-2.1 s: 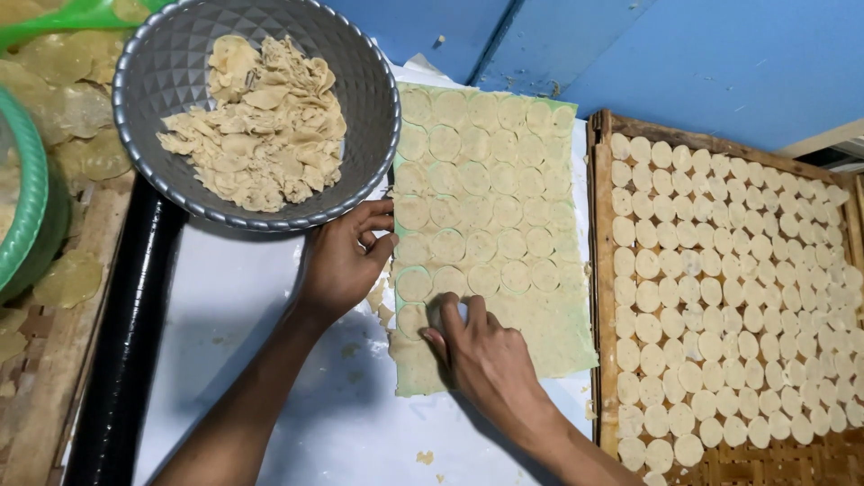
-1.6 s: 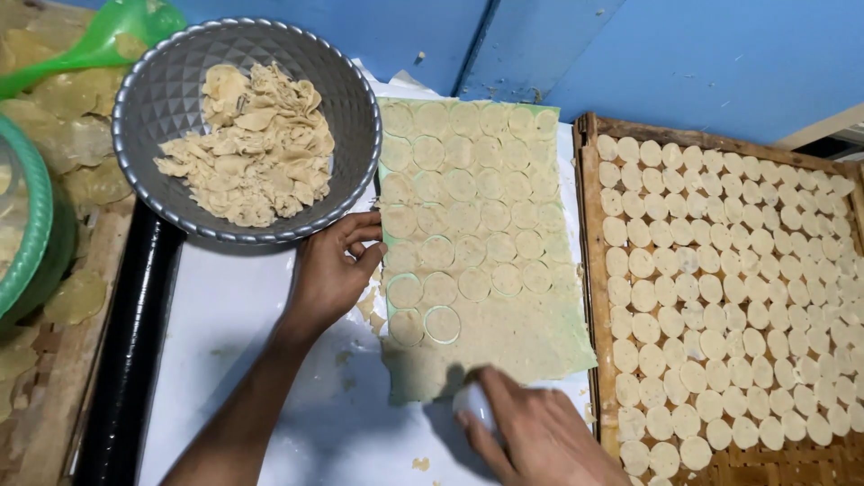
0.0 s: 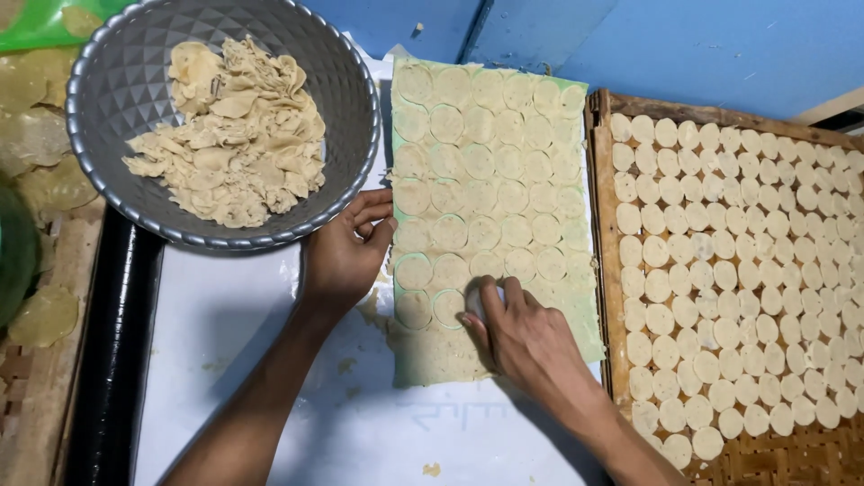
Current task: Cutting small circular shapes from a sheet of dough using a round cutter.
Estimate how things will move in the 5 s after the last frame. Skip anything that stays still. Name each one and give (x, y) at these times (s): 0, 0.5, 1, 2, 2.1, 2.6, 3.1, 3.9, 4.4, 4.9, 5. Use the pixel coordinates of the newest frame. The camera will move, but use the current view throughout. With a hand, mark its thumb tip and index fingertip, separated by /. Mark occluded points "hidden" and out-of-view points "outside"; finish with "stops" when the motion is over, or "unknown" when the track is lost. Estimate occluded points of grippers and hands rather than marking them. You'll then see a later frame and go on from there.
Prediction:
small translucent white round cutter: (483, 302) (484, 305) (534, 314) (519, 302) (518, 299) (518, 304) (544, 305) (561, 294) (574, 302) (574, 305) (581, 306)
small round dough disc: hidden hidden (515, 308) (476, 298) stops
left hand: (391, 220)/(396, 201) (392, 224)/(396, 197) (387, 221)/(396, 201) (391, 221)/(395, 199) (391, 219)/(396, 199) (392, 222)/(394, 191) (383, 215)/(384, 184) (384, 211)/(384, 181) (380, 212)/(386, 192) stops
right hand: (462, 314)/(485, 295) (469, 321)/(483, 292) (524, 332)/(540, 299) (499, 311)/(527, 294) (497, 304)/(528, 298) (506, 314)/(512, 292) (530, 323)/(546, 289) (555, 311)/(563, 289) (562, 312)/(588, 309) (557, 313)/(581, 303) (581, 311)/(589, 302)

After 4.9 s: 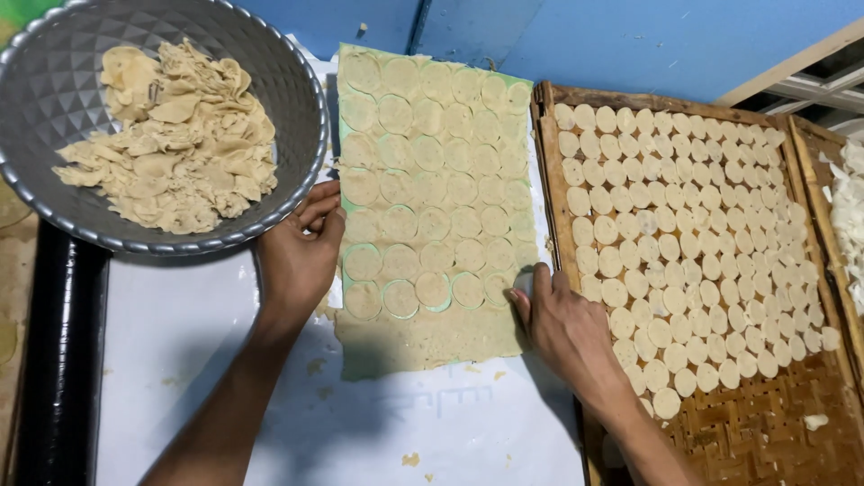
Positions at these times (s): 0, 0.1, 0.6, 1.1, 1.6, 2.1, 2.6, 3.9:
small translucent white round cutter: (528, 286) (534, 286) (505, 390) (410, 343) (360, 334) (360, 333) (417, 339) (454, 324)
right hand: (512, 294)/(535, 284) (534, 291)/(541, 282) (494, 387)/(498, 359) (396, 364)/(416, 319) (339, 351)/(376, 313) (341, 355)/(365, 319) (407, 361)/(419, 317) (447, 341)/(456, 302)

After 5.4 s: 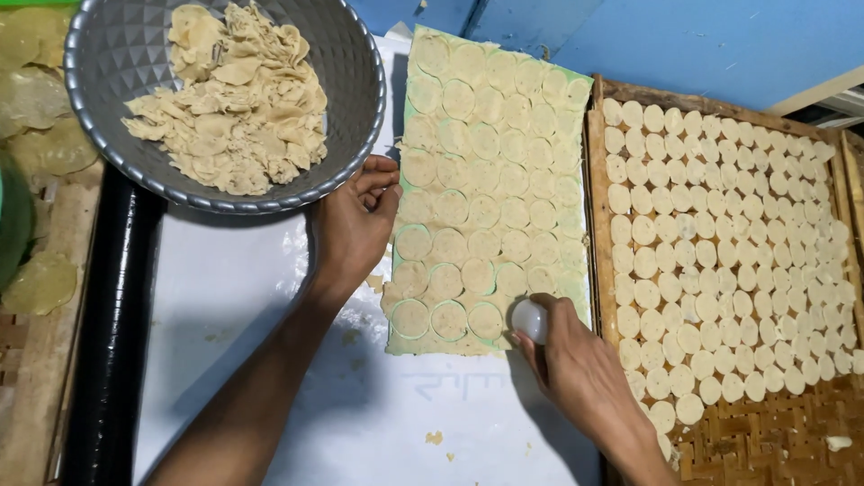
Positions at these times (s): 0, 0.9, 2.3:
small translucent white round cutter: (529, 320) (515, 320) (549, 317)
right hand: (516, 336)/(536, 307) (501, 336)/(511, 313) (533, 329)/(545, 310)

